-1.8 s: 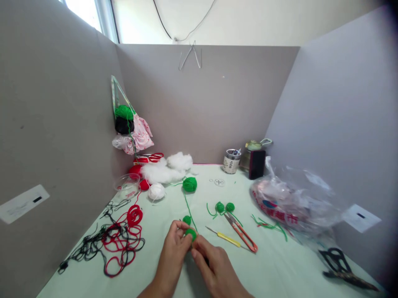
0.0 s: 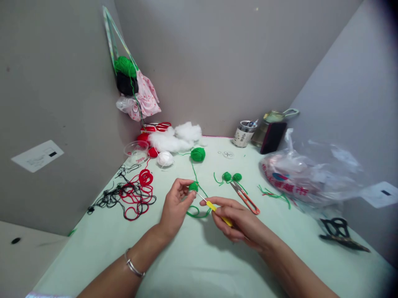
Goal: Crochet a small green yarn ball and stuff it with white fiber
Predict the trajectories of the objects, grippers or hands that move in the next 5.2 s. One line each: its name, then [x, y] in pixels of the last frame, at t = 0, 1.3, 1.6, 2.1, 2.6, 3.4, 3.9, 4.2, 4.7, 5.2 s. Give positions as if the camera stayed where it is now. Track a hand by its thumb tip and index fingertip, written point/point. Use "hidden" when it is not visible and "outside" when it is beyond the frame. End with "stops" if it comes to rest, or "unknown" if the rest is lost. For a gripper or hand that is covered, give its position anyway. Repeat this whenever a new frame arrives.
small green crocheted ball in progress: [193, 187] [202, 198] [197, 193] [197, 190] [204, 201] [203, 200] [201, 199] [201, 199] [203, 200] [200, 196]
yellow-handled crochet hook: [217, 212] [210, 217] [227, 227] [222, 201] [218, 204] [219, 203] [226, 227] [228, 223] [214, 212] [229, 226]
left hand: [198, 191]/[193, 184] [203, 199]/[201, 196] [200, 196]/[200, 190] [199, 191]/[198, 187] [207, 201]/[201, 200] [211, 200]/[208, 196] [204, 201]/[205, 194] [203, 201]/[206, 193] [204, 200]/[207, 197] [201, 197]/[205, 195]
right hand: [214, 210]/[200, 205] [205, 218]/[203, 219] [209, 210]/[202, 211] [208, 208]/[208, 210] [203, 205]/[205, 200] [207, 200]/[209, 200] [207, 207]/[202, 219] [209, 207]/[207, 216] [206, 211]/[207, 221] [209, 210]/[205, 221]

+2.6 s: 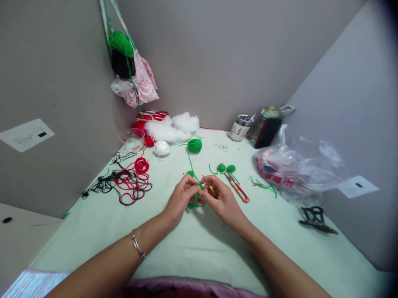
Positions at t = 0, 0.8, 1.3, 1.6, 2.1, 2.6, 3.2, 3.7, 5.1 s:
small green crocheted ball in progress: [199, 188] [199, 187] [196, 186] [196, 186] [198, 187] [196, 183] [194, 178] [197, 183] [201, 186]
yellow-handled crochet hook: [212, 190] [213, 190] [218, 211] [220, 207] [207, 198] [222, 209] hidden hidden [231, 185]
left hand: [202, 187]/[197, 187] [206, 187]/[203, 184] [200, 188]/[200, 182] [198, 188]/[201, 181] [199, 187]/[202, 185] [196, 184]/[201, 182] [195, 178]/[194, 173] [201, 182]/[198, 178] [206, 188]/[200, 184]
right hand: [198, 191]/[200, 187] [203, 186]/[204, 187] [202, 193]/[197, 204] [204, 193]/[201, 201] [201, 197]/[201, 206] [204, 195]/[200, 205] [209, 187]/[207, 178] [212, 181]/[217, 191] [205, 190]/[211, 197]

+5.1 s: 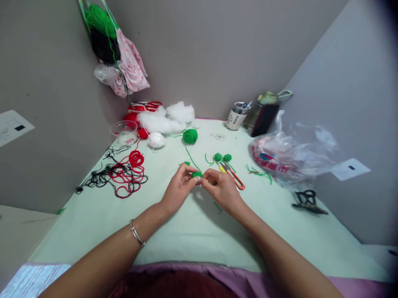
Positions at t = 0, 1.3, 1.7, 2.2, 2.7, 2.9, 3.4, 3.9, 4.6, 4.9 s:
small green crocheted ball in progress: [197, 175] [192, 174] [192, 172] [190, 183] [191, 182] [191, 182] [191, 182] [190, 180] [188, 176] [191, 167]
small tuft of white fiber: hidden hidden hidden hidden [196, 119] [199, 124] [190, 157] [185, 176] [180, 174] [181, 169]
left hand: [201, 178]/[195, 174] [196, 174]/[193, 168] [194, 174]/[190, 168] [191, 185]/[196, 182] [187, 167]/[187, 169] [184, 163]/[185, 165] [187, 148]/[195, 145] [192, 180]/[192, 177] [190, 180]/[188, 174] [193, 166]/[191, 161]
right hand: [200, 179]/[206, 186] [193, 185]/[194, 194] [196, 181]/[195, 184] [202, 169]/[199, 175] [193, 120]/[195, 121] [195, 116]/[195, 121] [192, 154]/[186, 154] [197, 186]/[190, 181] [192, 176]/[189, 174] [184, 181]/[184, 184]

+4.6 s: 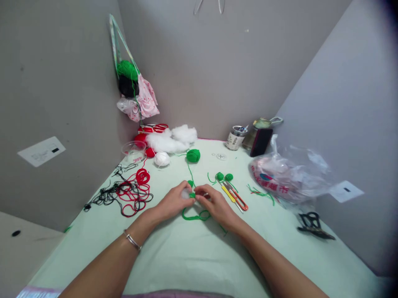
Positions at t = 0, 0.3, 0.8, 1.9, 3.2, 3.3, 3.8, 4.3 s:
small green crocheted ball in progress: [192, 195] [196, 186] [195, 187] [199, 196] hidden hidden hidden [190, 190]
small tuft of white fiber: [185, 193] [186, 187] [185, 187] hidden [200, 191] [199, 191] [198, 192] [196, 195]
left hand: [195, 200]/[192, 193] [198, 185]/[195, 180] [198, 185]/[195, 184] [198, 193]/[206, 187] [201, 191]/[197, 190] [201, 191]/[195, 190] [201, 191]/[198, 187] [198, 193]/[194, 189]
right hand: [197, 195]/[193, 193] [189, 200]/[189, 203] [207, 182]/[208, 186] [199, 189]/[209, 199] [201, 190]/[206, 197] [200, 191]/[205, 197] [200, 190]/[203, 200] [200, 194]/[201, 201]

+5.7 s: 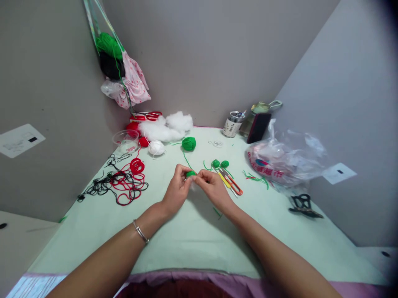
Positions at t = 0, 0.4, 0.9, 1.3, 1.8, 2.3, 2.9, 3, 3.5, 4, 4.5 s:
right hand: [194, 177]/[201, 185] [195, 182]/[198, 186] [197, 177]/[201, 183] [190, 186]/[195, 188] [193, 178]/[196, 184] [193, 177]/[198, 184] [194, 183]/[196, 187] stops

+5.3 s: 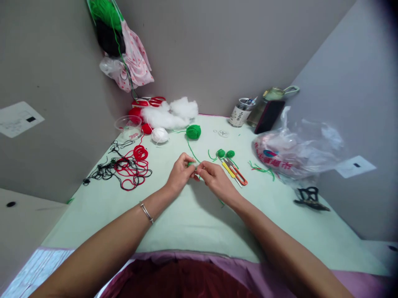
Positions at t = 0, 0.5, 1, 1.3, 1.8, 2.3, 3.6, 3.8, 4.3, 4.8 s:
yellow-handled crochet hook: [229, 171] [229, 171] [229, 171] [229, 171] [229, 171] hidden [215, 183] [215, 182] [214, 179] [200, 174]
left hand: [200, 166]/[193, 162] [202, 165]/[195, 162] [200, 165]/[192, 162] [198, 162]/[193, 159] [196, 160]/[196, 157] [191, 156]/[190, 155] [196, 165]/[195, 158] stops
right hand: [196, 169]/[198, 176] [195, 164]/[202, 174] [196, 173]/[198, 179] [196, 170]/[199, 176] [193, 173]/[190, 177] [222, 161]/[217, 158] [201, 171]/[197, 174] [199, 171]/[197, 175] [201, 168]/[198, 174] [196, 175]/[196, 180]

